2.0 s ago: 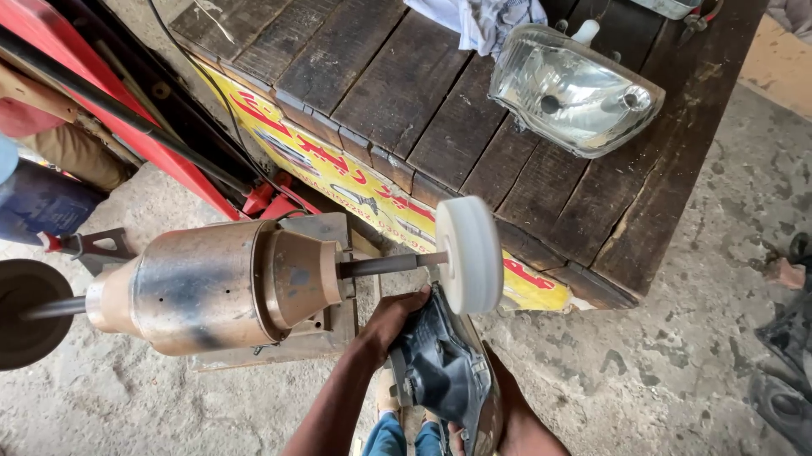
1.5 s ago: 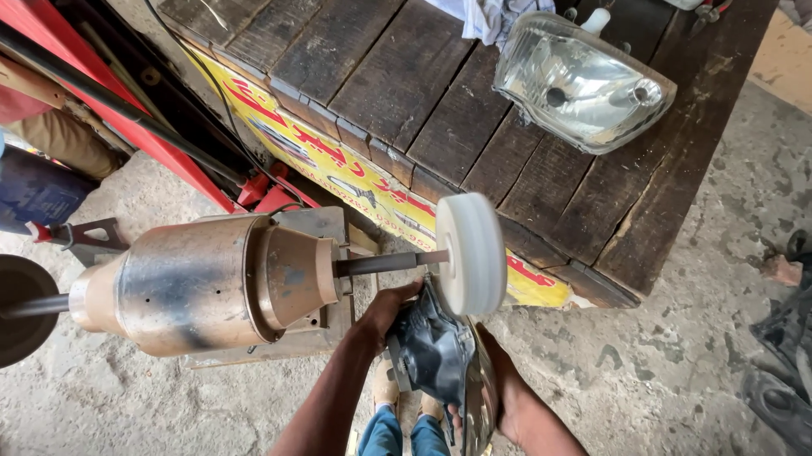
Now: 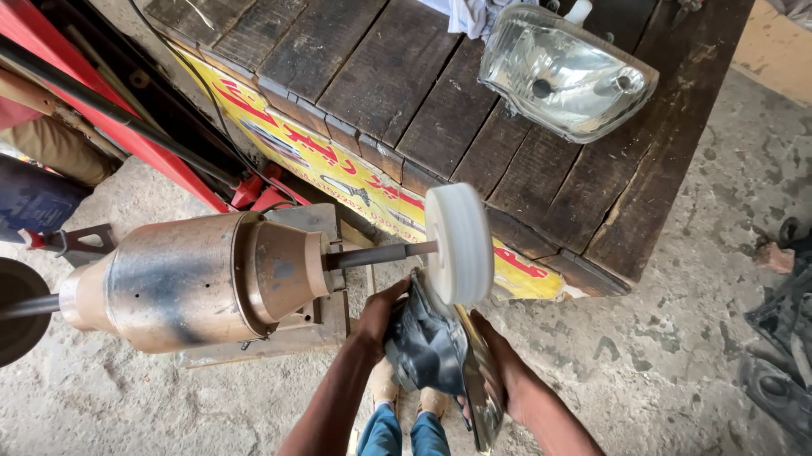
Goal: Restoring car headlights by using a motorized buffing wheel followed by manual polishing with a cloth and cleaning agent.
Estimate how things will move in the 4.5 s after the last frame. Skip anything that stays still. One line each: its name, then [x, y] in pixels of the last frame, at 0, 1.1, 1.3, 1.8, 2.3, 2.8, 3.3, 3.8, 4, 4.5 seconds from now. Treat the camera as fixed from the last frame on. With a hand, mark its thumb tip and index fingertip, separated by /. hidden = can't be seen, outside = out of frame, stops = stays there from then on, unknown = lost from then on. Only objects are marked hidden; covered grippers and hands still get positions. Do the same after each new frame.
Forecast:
clear headlight with black housing: [444, 355] [452, 369] [436, 369] [439, 385] [447, 377] [445, 379] [447, 374] [451, 365] [450, 359] [450, 366]
left hand: [409, 279]/[424, 299] [396, 289]/[423, 302] [376, 300]/[405, 314] [386, 312]/[421, 321] [396, 298]/[414, 306] [390, 292]/[399, 305] [386, 297]/[394, 324] [275, 331]/[282, 359] [270, 334]/[264, 364] [266, 337]/[266, 367]
right hand: [474, 309]/[448, 361] [472, 352]/[487, 372] [481, 349]/[479, 383] [472, 353]/[472, 353] [490, 337]/[480, 349] [497, 336]/[510, 384] [496, 334]/[512, 374] [504, 325]/[515, 370] [503, 320]/[510, 365] [502, 318]/[515, 366]

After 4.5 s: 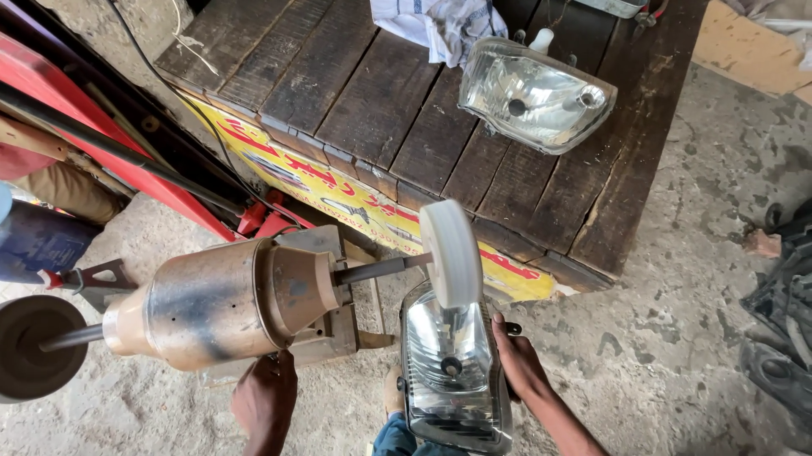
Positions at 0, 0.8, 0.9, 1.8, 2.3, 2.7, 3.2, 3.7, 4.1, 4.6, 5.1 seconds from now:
clear headlight with black housing: [453, 365] [498, 352] [522, 341] [425, 50] [390, 46] [394, 40] [387, 40] [394, 37] stops
clear headlight with black housing: [537, 96] [537, 96] [537, 96] [537, 96] [537, 96] [537, 96] [537, 96] [534, 93] [525, 100] [524, 113] [504, 117]
left hand: [282, 351]/[284, 380] [399, 292]/[397, 316] [400, 241]/[405, 269] [411, 43]/[385, 49] [416, 81]/[347, 34] [419, 84]/[358, 36] [420, 78]/[371, 21] [426, 82]/[385, 23] [423, 91]/[381, 31] [403, 94]/[383, 13] [403, 92]/[384, 15]
right hand: [497, 317]/[513, 360] [535, 308]/[553, 352] [556, 300]/[575, 344] [492, 62]/[472, 110] [416, 90]/[423, 93] [406, 94]/[418, 88] [429, 121]/[433, 124] [484, 92]/[511, 51] [486, 132]/[502, 51] [497, 144]/[527, 45] [482, 147]/[507, 48]

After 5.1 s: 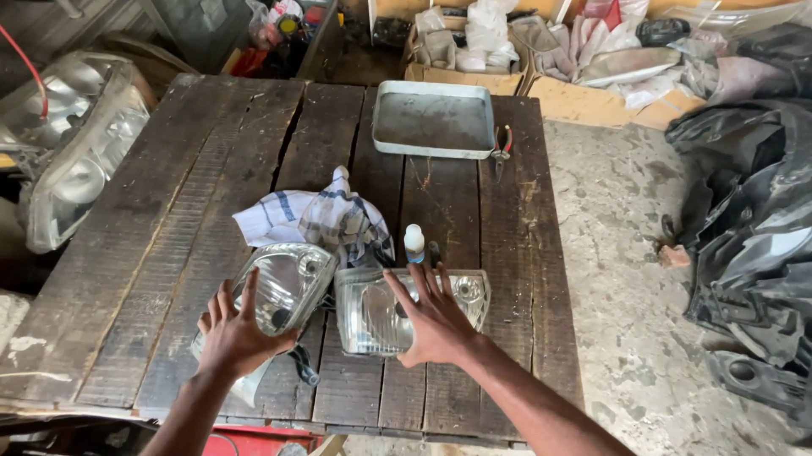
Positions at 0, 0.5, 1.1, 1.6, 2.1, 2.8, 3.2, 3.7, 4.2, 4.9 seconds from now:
clear headlight with black housing: [412, 310] [410, 317] [408, 320] [410, 311] [404, 339] stops
white cloth with blue stripes: [320, 220] [320, 220] [320, 220] [322, 218] [355, 167] [389, 256] [402, 267] [410, 265] [423, 281] [404, 274]
left hand: [299, 335]/[252, 266] [313, 317]/[243, 275] [297, 272]/[246, 254] [325, 231]/[334, 236] [291, 141]/[311, 141] [314, 283]/[323, 280] [314, 227]/[385, 234] [339, 278]/[366, 272] [346, 248]/[362, 253] [346, 213]/[327, 185]
right hand: [402, 362]/[388, 269] [413, 369]/[385, 282] [395, 377]/[388, 281] [391, 331]/[409, 267] [405, 249]/[419, 226] [415, 241]/[425, 216] [414, 250]/[417, 219] [485, 244]/[477, 216] [499, 240]/[493, 216] [505, 234]/[504, 243]

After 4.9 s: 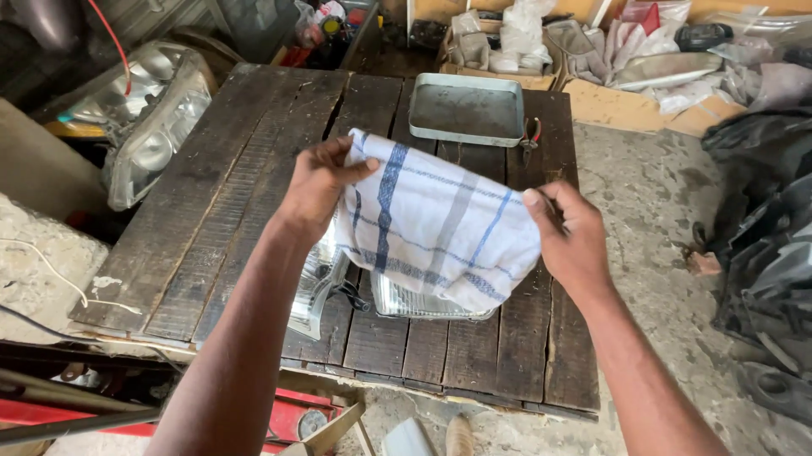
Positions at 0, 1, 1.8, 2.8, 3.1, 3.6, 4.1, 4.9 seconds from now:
clear headlight with black housing: [429, 299] [429, 299] [429, 299] [429, 299] [429, 299] [429, 279] stops
white cloth with blue stripes: [435, 225] [453, 286] [455, 275] [465, 328] [509, 309] [481, 292] [490, 278] [492, 272]
left hand: [391, 165]/[375, 145] [434, 221]/[442, 242] [399, 203]/[419, 227] [440, 229]/[460, 257] [390, 212]/[401, 224] [426, 268]/[411, 234] [430, 327]/[417, 247] [430, 324]/[412, 245]
right hand: [527, 192]/[526, 202] [448, 244]/[432, 215] [474, 238]/[478, 248] [452, 277]/[455, 265] [526, 246]/[534, 230] [449, 286]/[449, 261] [457, 265]/[470, 243] [460, 252]/[466, 234]

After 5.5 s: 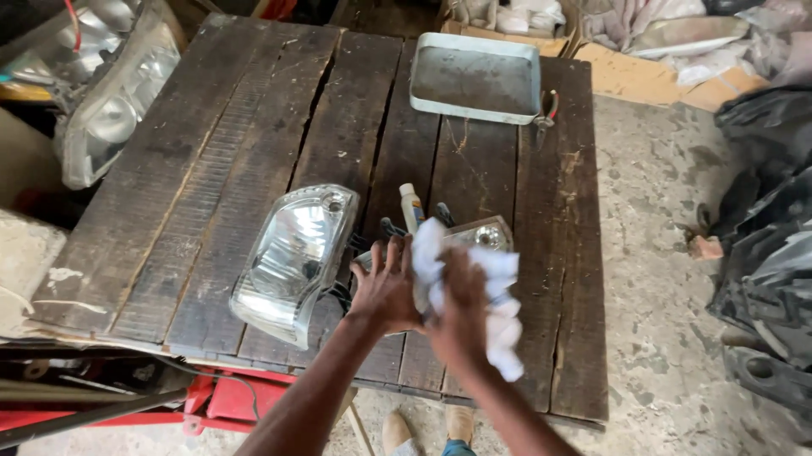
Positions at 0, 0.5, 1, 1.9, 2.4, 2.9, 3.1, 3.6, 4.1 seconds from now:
white cloth with blue stripes: [469, 289] [475, 274] [489, 280] [491, 272] [494, 274] [485, 305] [473, 333] [526, 299] [511, 288]
left hand: [431, 335]/[409, 240] [430, 333]/[410, 246] [426, 332]/[410, 243] [433, 330]/[405, 243] [433, 331]/[405, 243] [439, 333]/[407, 243] [440, 334]/[405, 236] [390, 297]/[375, 294] [397, 299]/[372, 304]
right hand: [437, 284]/[448, 252] [432, 258]/[434, 235] [444, 239]/[453, 229] [464, 253]/[477, 231] [471, 235]/[485, 224] [480, 283]/[506, 264] [464, 329]/[481, 310] [534, 244]/[524, 253] [496, 241]/[488, 232]

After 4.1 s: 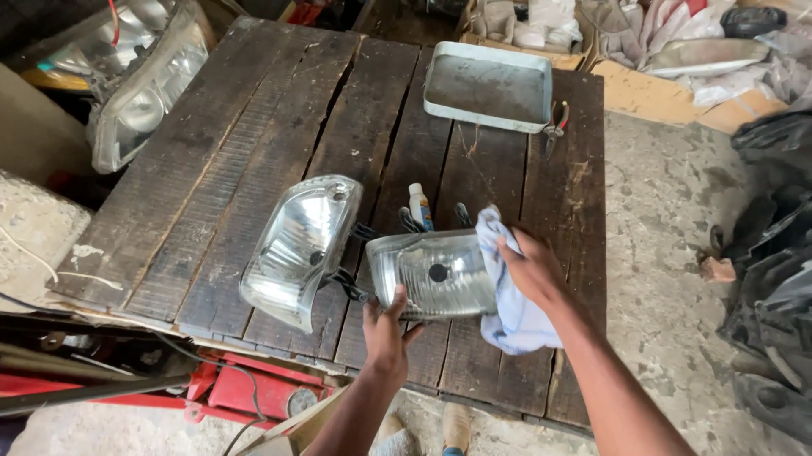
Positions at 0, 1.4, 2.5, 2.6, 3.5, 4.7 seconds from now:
clear headlight with black housing: [436, 274] [433, 282] [451, 273] [462, 268] [435, 295] [438, 307]
white cloth with blue stripes: [514, 289] [474, 296] [473, 321] [458, 340] [485, 316] [472, 275]
left hand: [401, 293]/[377, 298] [426, 204]/[453, 204] [454, 225]/[469, 265] [440, 222]/[459, 264] [469, 255]/[439, 236] [409, 233]/[431, 252]
right hand: [500, 241]/[493, 233] [472, 241]/[472, 249] [506, 241]/[499, 237] [474, 268]/[472, 253] [512, 245]/[497, 236] [526, 229]/[511, 236]

